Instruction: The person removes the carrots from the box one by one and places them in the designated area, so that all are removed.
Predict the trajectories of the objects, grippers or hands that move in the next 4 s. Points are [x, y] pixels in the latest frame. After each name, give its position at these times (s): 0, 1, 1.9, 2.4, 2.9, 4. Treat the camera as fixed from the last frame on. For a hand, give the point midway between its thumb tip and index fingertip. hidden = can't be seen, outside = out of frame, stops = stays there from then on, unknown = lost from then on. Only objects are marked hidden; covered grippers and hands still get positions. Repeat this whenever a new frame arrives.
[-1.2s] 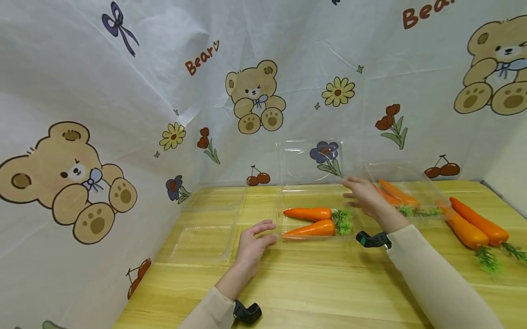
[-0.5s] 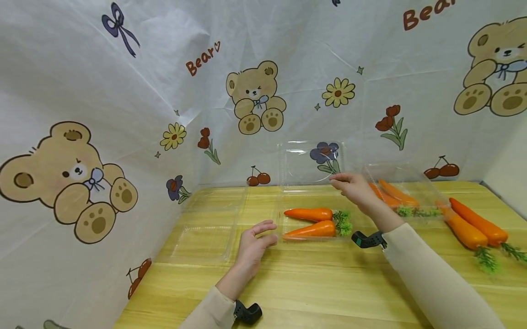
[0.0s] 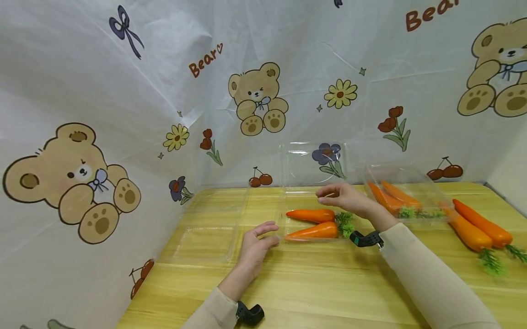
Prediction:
orange toy carrot with green leaves: [315, 216] [313, 215] [312, 211] [312, 205] [317, 192] [360, 194]
right hand: [321, 199] [315, 217] [314, 213] [312, 205] [318, 194] [361, 192]

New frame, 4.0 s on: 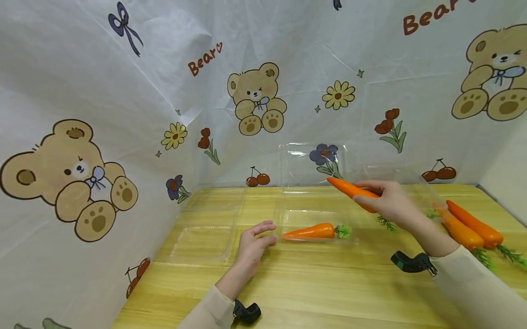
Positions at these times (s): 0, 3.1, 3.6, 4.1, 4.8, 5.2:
orange toy carrot with green leaves: [357, 194] hidden [494, 223] stops

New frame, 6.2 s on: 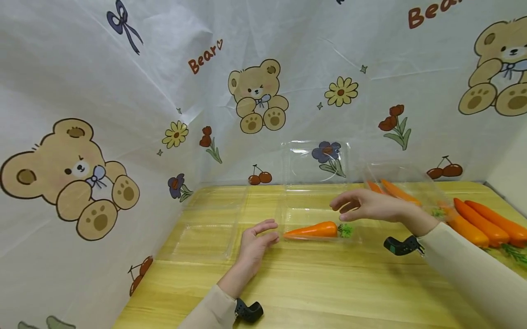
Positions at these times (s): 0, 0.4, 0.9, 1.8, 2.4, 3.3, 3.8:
orange toy carrot with green leaves: [318, 230] [318, 230] [318, 230] [318, 231] [318, 228] [337, 209] [355, 202]
right hand: [339, 214] [329, 218] [324, 225] [328, 234] [328, 230] [346, 209] [365, 204]

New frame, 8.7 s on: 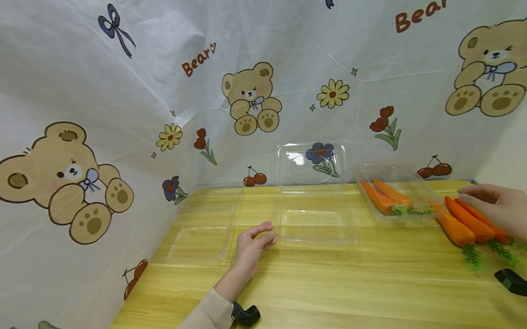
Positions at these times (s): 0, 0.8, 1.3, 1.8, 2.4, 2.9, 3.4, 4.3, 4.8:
open clear plastic clamshell box: [315, 212] [313, 214] [312, 216] [307, 219] [297, 223] [285, 224] [275, 225] stops
left hand: [277, 232] [276, 235] [274, 239] [270, 243] [258, 245] [243, 246] [233, 248] [233, 234] [278, 228]
right hand: [469, 194] [364, 224] [356, 228] [350, 228] [340, 233] [327, 233] [316, 233] [321, 233] [353, 228]

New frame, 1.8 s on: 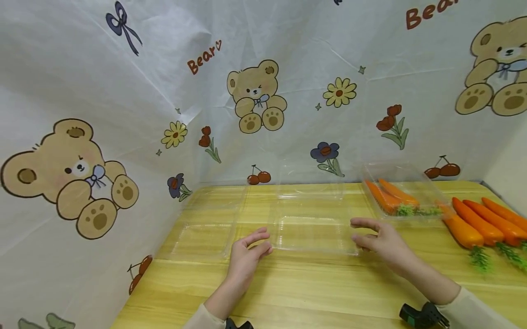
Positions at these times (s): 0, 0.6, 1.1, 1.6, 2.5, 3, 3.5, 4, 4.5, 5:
open clear plastic clamshell box: [311, 218] [301, 222] [289, 223] [279, 224] stops
clear plastic clamshell box with two carrots: [403, 193] [403, 193] [403, 193] [403, 193] [403, 193] [403, 193] [403, 193] [403, 193] [400, 195] [393, 201]
left hand: [274, 241] [262, 244] [247, 245] [237, 246] [237, 232] [282, 227] [314, 229] [349, 225] [367, 232] [367, 230]
right hand: [355, 229] [344, 233] [331, 233] [320, 233] [325, 232] [357, 228] [383, 227] [397, 220] [398, 221] [408, 229]

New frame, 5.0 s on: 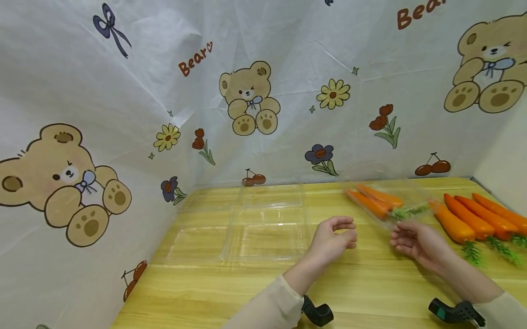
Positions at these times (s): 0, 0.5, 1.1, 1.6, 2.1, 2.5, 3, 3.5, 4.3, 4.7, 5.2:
clear plastic clamshell box with two carrots: [386, 199] [383, 207] [383, 213] [385, 217] [385, 218] [386, 221] [387, 224] [389, 226] [389, 226] [389, 229] [391, 223]
left hand: [361, 228] [360, 221] [350, 218] [341, 218] [344, 223] [352, 232] [352, 241] [355, 245] [354, 246] [351, 246] [348, 242]
right hand: [401, 226] [413, 235] [431, 241] [440, 240] [435, 230] [449, 231] [448, 245] [454, 257] [451, 249] [451, 248] [456, 227]

